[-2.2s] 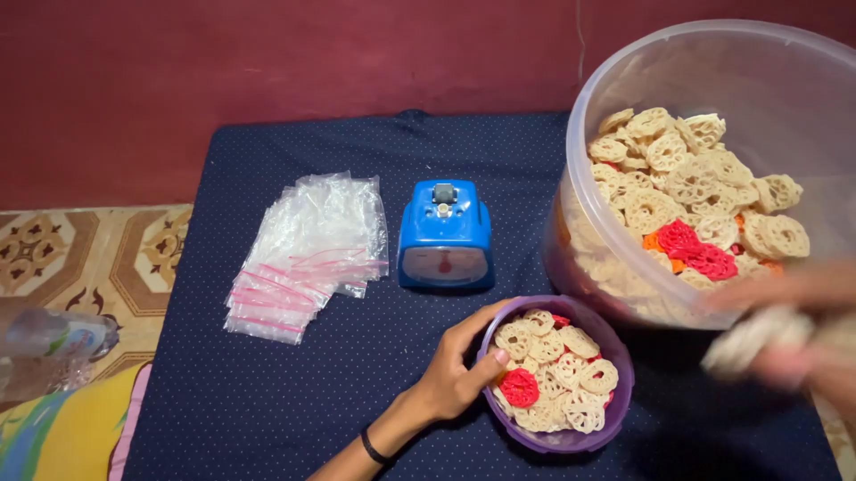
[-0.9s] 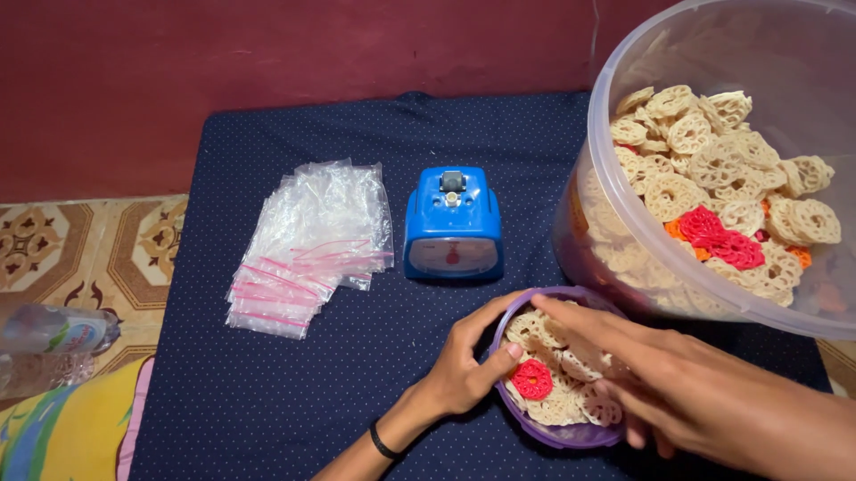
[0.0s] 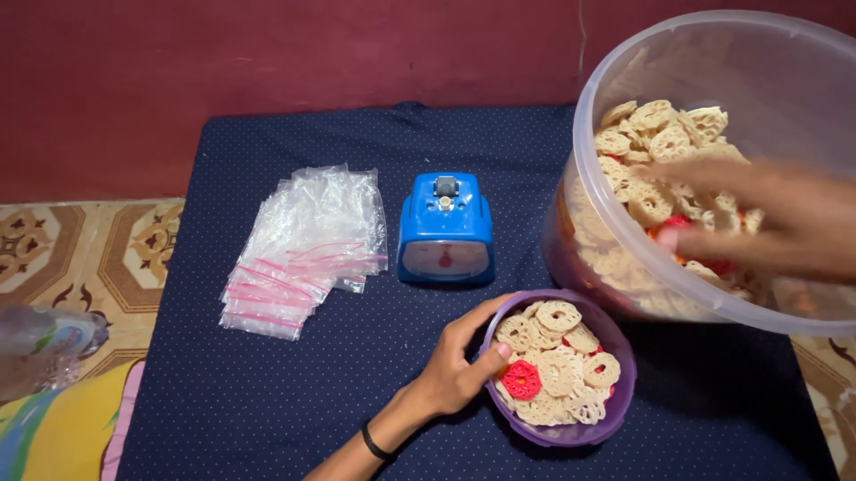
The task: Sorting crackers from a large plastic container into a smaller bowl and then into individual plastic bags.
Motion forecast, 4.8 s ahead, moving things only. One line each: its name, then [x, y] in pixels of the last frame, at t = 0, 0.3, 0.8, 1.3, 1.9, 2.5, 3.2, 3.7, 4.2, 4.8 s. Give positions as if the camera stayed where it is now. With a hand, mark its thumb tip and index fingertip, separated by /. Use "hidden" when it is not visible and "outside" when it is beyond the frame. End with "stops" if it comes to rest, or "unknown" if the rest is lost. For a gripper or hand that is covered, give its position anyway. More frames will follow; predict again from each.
handful of cream, red and orange crackers: hidden [691, 253] [726, 231] [783, 232] [597, 365] [589, 386] [582, 400] [557, 405] [545, 407] [545, 407]
right hand: [667, 244]/[632, 170] [645, 309]/[656, 278] [703, 239]/[677, 208] [722, 236]/[725, 206] [624, 394]/[592, 358] [587, 413]/[542, 328] [623, 396]/[550, 417] [568, 386]/[536, 399] [698, 387]/[643, 366] [686, 287]/[660, 295]

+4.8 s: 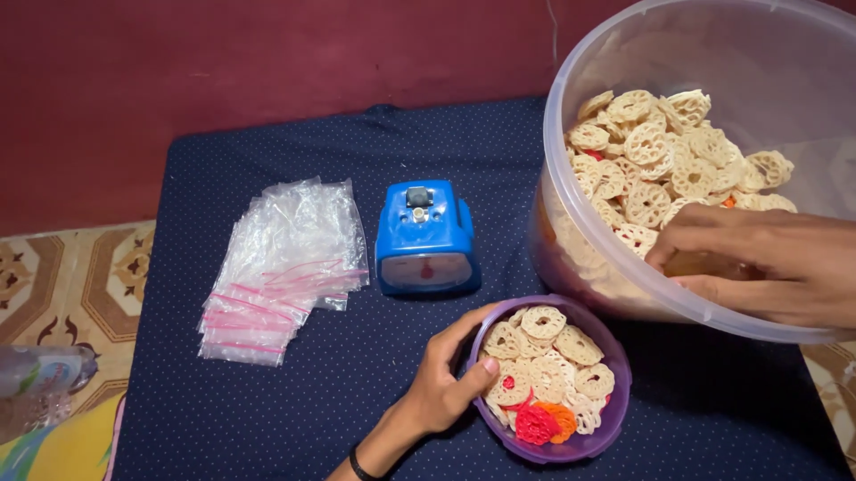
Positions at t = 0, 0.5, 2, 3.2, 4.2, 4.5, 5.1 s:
handful of cream lattice crackers: [702, 265] [695, 259] [770, 178] [609, 368] [592, 368] [566, 371] [563, 360]
right hand: [681, 281]/[655, 289] [663, 277]/[643, 286] [736, 191]/[715, 157] [655, 421]/[607, 376] [626, 416]/[602, 379] [622, 424]/[574, 380] [672, 266]/[642, 194]

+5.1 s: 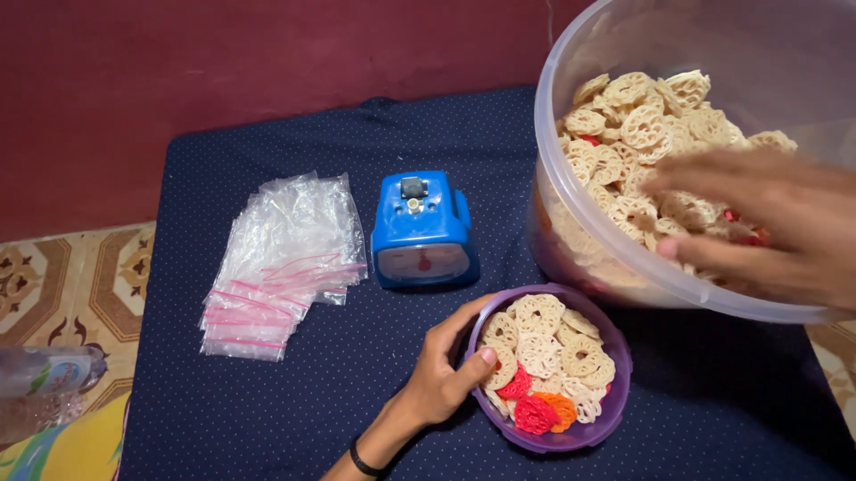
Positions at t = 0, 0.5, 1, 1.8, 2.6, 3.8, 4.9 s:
handful of cream lattice crackers: hidden [679, 257] [674, 255] [678, 251] [685, 248] [700, 222] [701, 253]
right hand: [665, 252]/[636, 180] [653, 277]/[661, 294] [655, 270]/[647, 284] [656, 261]/[662, 293] [661, 249]/[652, 289] [670, 229]/[641, 199] [654, 275]/[630, 287]

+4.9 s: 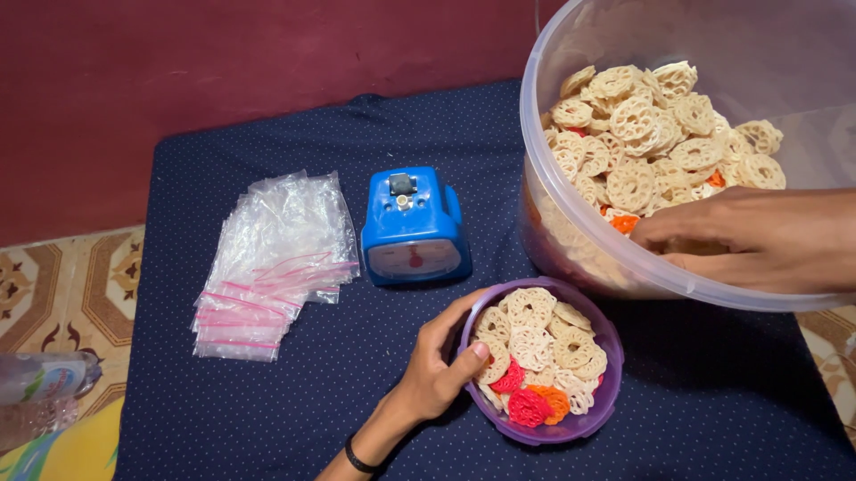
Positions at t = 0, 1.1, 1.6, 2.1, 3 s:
handful of cream lattice crackers: [695, 246] [693, 245] [699, 239] [706, 223] [721, 193]
right hand: [649, 269]/[625, 281] [657, 268]/[621, 267] [651, 253]/[631, 278] [676, 277]/[661, 265] [669, 251]/[677, 196]

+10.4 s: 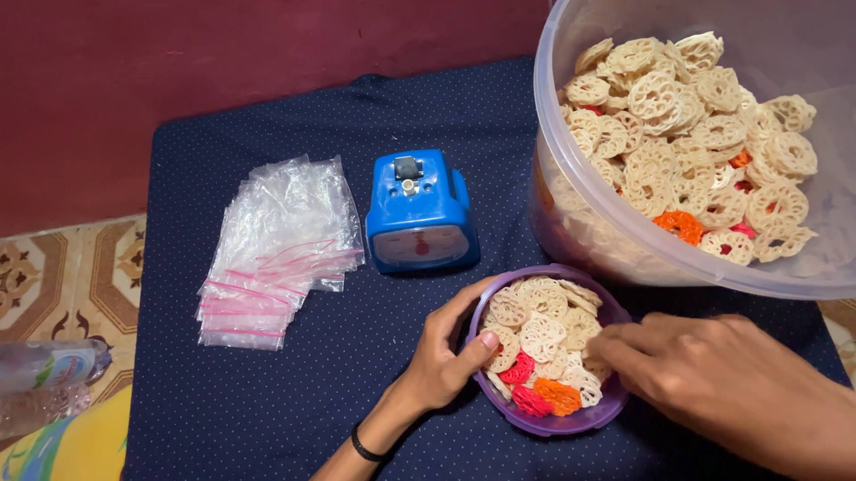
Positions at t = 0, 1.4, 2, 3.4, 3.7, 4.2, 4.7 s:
red lattice cracker: hidden [563, 357] [605, 330] [603, 326] [611, 317] stops
right hand: [637, 384]/[605, 367] [571, 383]/[553, 338] [605, 357]/[639, 343] [595, 355]/[638, 354] [609, 337]/[651, 346] [597, 343]/[624, 342] [607, 343]/[639, 345]

